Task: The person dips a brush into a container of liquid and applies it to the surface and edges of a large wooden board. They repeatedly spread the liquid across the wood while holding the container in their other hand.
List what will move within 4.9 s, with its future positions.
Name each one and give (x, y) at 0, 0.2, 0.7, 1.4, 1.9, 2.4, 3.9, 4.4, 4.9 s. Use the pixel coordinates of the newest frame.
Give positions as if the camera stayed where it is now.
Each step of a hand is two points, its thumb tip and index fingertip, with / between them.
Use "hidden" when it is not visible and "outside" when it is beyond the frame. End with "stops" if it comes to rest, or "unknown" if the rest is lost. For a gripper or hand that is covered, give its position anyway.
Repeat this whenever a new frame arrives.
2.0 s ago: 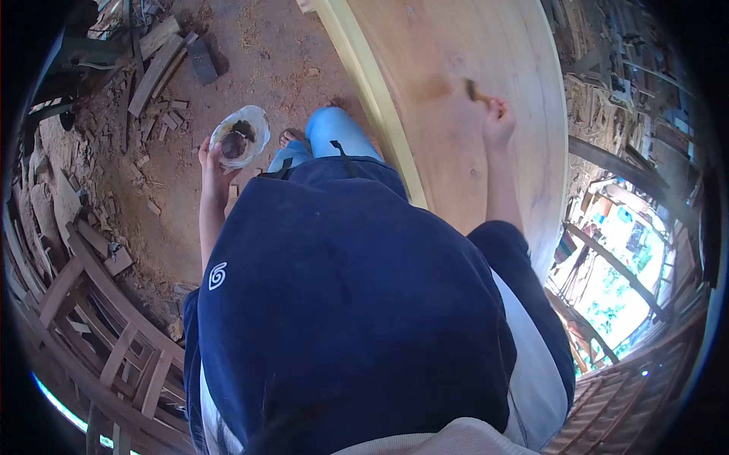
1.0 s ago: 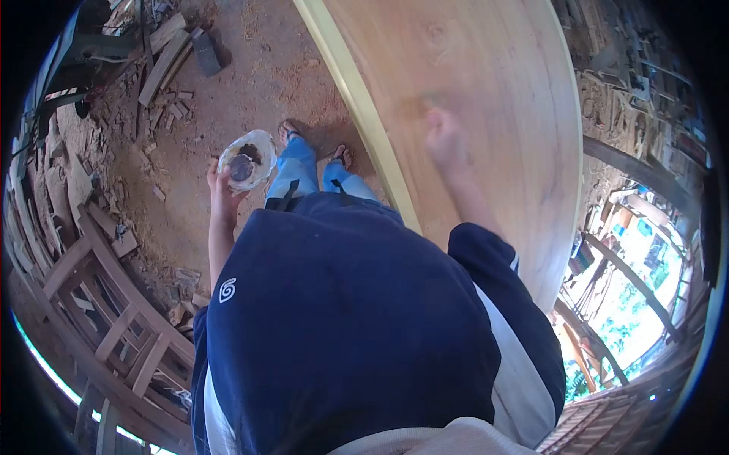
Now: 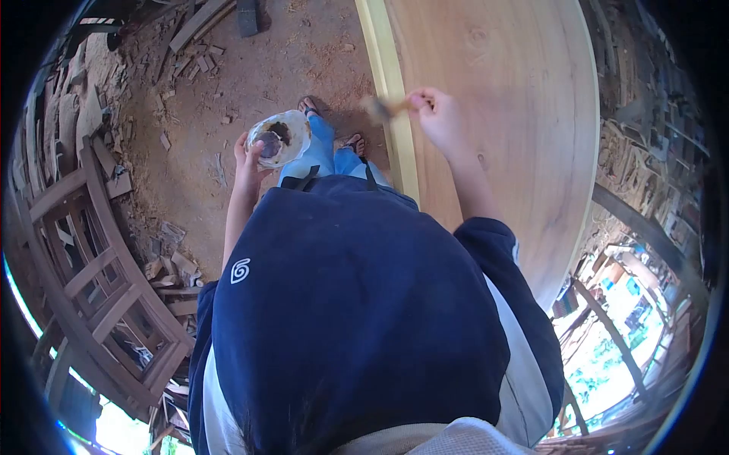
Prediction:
stained white plastic container: (280, 139) (280, 139) (262, 141) (262, 121) (337, 120) (377, 133) (328, 161) (334, 166) (340, 173)
small wooden-handled paintbrush: (391, 108) (394, 69) (379, 76) (359, 21) (342, 119) (410, 139) (534, 173) (449, 189) (443, 222)
left hand: (260, 140)/(246, 134) (263, 139)/(249, 134) (247, 140)/(236, 140) (243, 121)/(234, 123) (319, 111)/(318, 96) (365, 117)/(356, 100) (320, 155)/(302, 137) (326, 162)/(307, 141) (333, 170)/(314, 148)
right hand: (418, 94)/(415, 92) (408, 77)/(406, 73) (381, 57)/(379, 58) (399, 23)/(387, 20) (340, 129)/(343, 115) (427, 142)/(421, 138) (536, 183)/(536, 179) (461, 212)/(458, 210) (442, 234)/(443, 228)

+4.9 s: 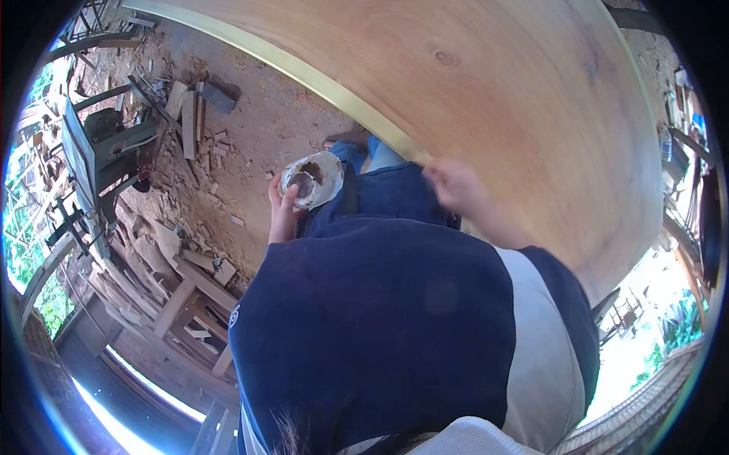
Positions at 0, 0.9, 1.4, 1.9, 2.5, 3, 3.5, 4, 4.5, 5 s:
stained white plastic container: (312, 180) (326, 193) (355, 234) (379, 230) (381, 227) (384, 229) (376, 236) (375, 235) (372, 235) (368, 237)
small wooden-handled paintbrush: (424, 162) (530, 59) (468, 190) (466, 190) (543, 140) (572, 123) (454, 227) (417, 260) (456, 253) (535, 187)
left hand: (295, 185)/(281, 176) (308, 200)/(296, 186) (340, 245)/(327, 233) (367, 237)/(349, 225) (370, 236)/(354, 225) (374, 236)/(355, 224) (367, 242)/(350, 231) (368, 243)/(348, 230) (366, 242)/(345, 229) (362, 245)/(340, 230)
right hand: (434, 175)/(427, 168) (539, 72)/(538, 70) (472, 195)/(470, 191) (468, 212)/(467, 209) (542, 155)/(543, 156) (577, 128)/(576, 121) (479, 231)/(472, 229) (431, 252)/(430, 247) (466, 260)/(464, 256) (538, 199)/(539, 193)

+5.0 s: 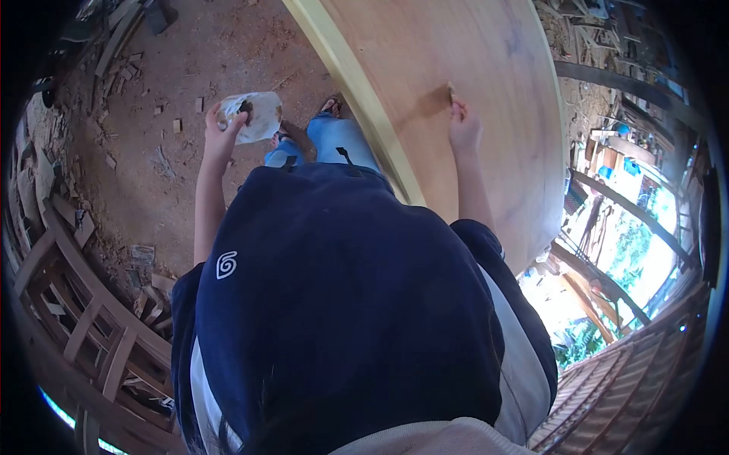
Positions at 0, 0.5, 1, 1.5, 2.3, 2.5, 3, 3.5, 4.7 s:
stained white plastic container: (251, 117) (254, 125) (261, 120) (318, 151) (316, 211) (303, 213) (312, 217) (304, 217) (387, 199)
small wooden-handled paintbrush: (452, 94) (349, 131) (443, 147) (446, 143) (398, 176) (494, 121) (405, 203) (495, 147) (411, 228)
left hand: (243, 114)/(221, 108) (248, 121)/(226, 110) (254, 113)/(230, 105) (313, 149)/(287, 133) (312, 214)/(286, 204) (298, 217)/(272, 205) (309, 220)/(281, 209) (301, 220)/(275, 208) (369, 203)/(360, 178)
right hand: (455, 106)/(455, 103) (363, 145)/(363, 142) (443, 157)/(443, 155) (454, 161)/(452, 157) (413, 173)/(408, 173) (496, 133)/(494, 129) (425, 202)/(423, 199) (495, 150)/(495, 152) (406, 234)/(401, 228)

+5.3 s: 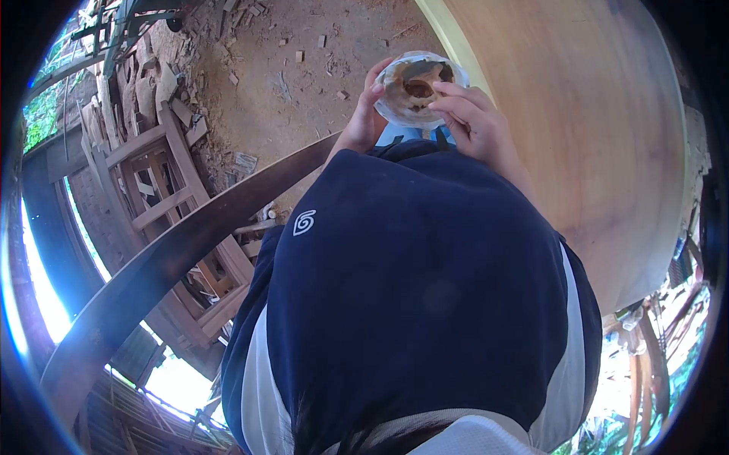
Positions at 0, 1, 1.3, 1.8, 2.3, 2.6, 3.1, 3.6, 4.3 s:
stained white plastic container: (419, 89) (423, 107) (428, 109) (428, 112) (428, 112) (431, 113) (438, 111) (438, 109) (441, 99)
small wooden-handled paintbrush: (439, 100) hidden hidden hidden (465, 154) (465, 153) hidden hidden (436, 122)
left hand: (380, 83)/(393, 61) (400, 87)/(414, 77) (403, 88)/(421, 79) (405, 83)/(422, 81) (406, 94)/(419, 88) (405, 95)/(421, 89) (415, 91)/(426, 84) (415, 85)/(428, 80) (417, 80)/(431, 75)
right hand: (439, 115)/(436, 102) (419, 119)/(418, 98) (420, 122)/(417, 98) (422, 126)/(416, 101) (423, 123)/(413, 99) (423, 124)/(415, 100) (430, 115)/(424, 105) (429, 111)/(422, 93) (443, 130)/(439, 132)

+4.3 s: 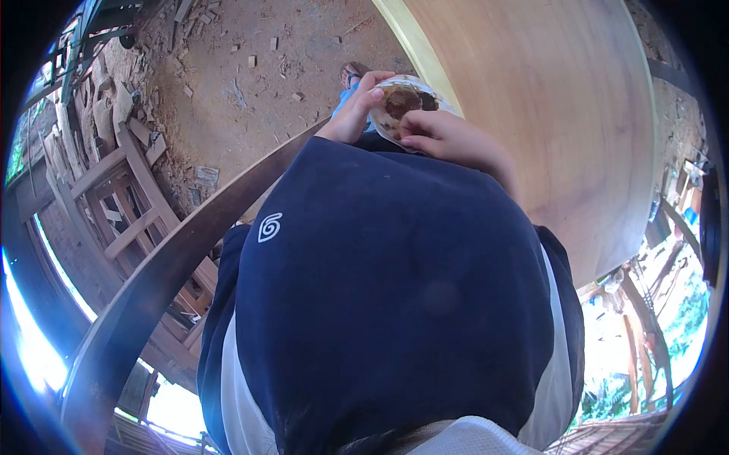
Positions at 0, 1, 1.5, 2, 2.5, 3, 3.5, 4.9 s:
stained white plastic container: (406, 105) (423, 125) (434, 112) (382, 56) (327, 30) (330, 86) (334, 103) (399, 115)
small wooden-handled paintbrush: (403, 132) (456, 134) (586, 112) (549, 100) (587, 125) (587, 94) (443, 37) (616, 144)
left hand: (380, 88)/(393, 79) (402, 102)/(407, 84) (418, 95)/(413, 73) (405, 87)/(375, 42) (357, 61)/(340, 43) (327, 86)/(282, 83) (324, 106)/(295, 111) (386, 118)/(362, 98)
right hand: (411, 140)/(407, 142) (464, 134)/(462, 122) (629, 156)/(619, 138) (554, 111)/(553, 111) (591, 133)/(587, 130) (587, 109)/(588, 105) (445, 49)/(443, 43) (621, 157)/(620, 150)

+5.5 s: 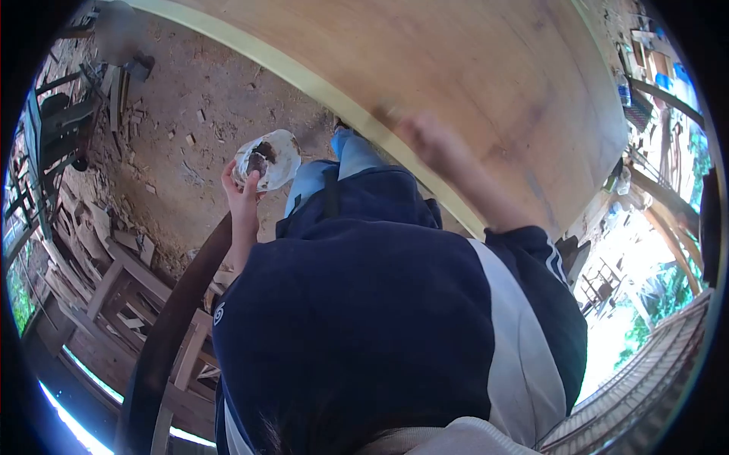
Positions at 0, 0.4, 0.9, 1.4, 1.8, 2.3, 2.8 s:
stained white plastic container: (267, 160) (271, 189) (290, 214) (310, 237) (307, 246) (327, 251) (332, 268)
small wooden-handled paintbrush: (393, 117) (479, 28) (396, 113) (406, 172) (543, 78) (457, 196) (477, 167)
left hand: (255, 172)/(235, 162) (261, 201)/(245, 193) (283, 225)/(266, 217) (301, 249)/(287, 244) (298, 258)/(281, 253) (315, 258)/(299, 250) (330, 276)/(309, 272)
right hand: (412, 128)/(408, 125) (491, 35)/(488, 36) (420, 121)/(413, 119) (428, 185)/(420, 179) (544, 77)/(544, 72) (477, 202)/(476, 195) (484, 173)/(479, 164)

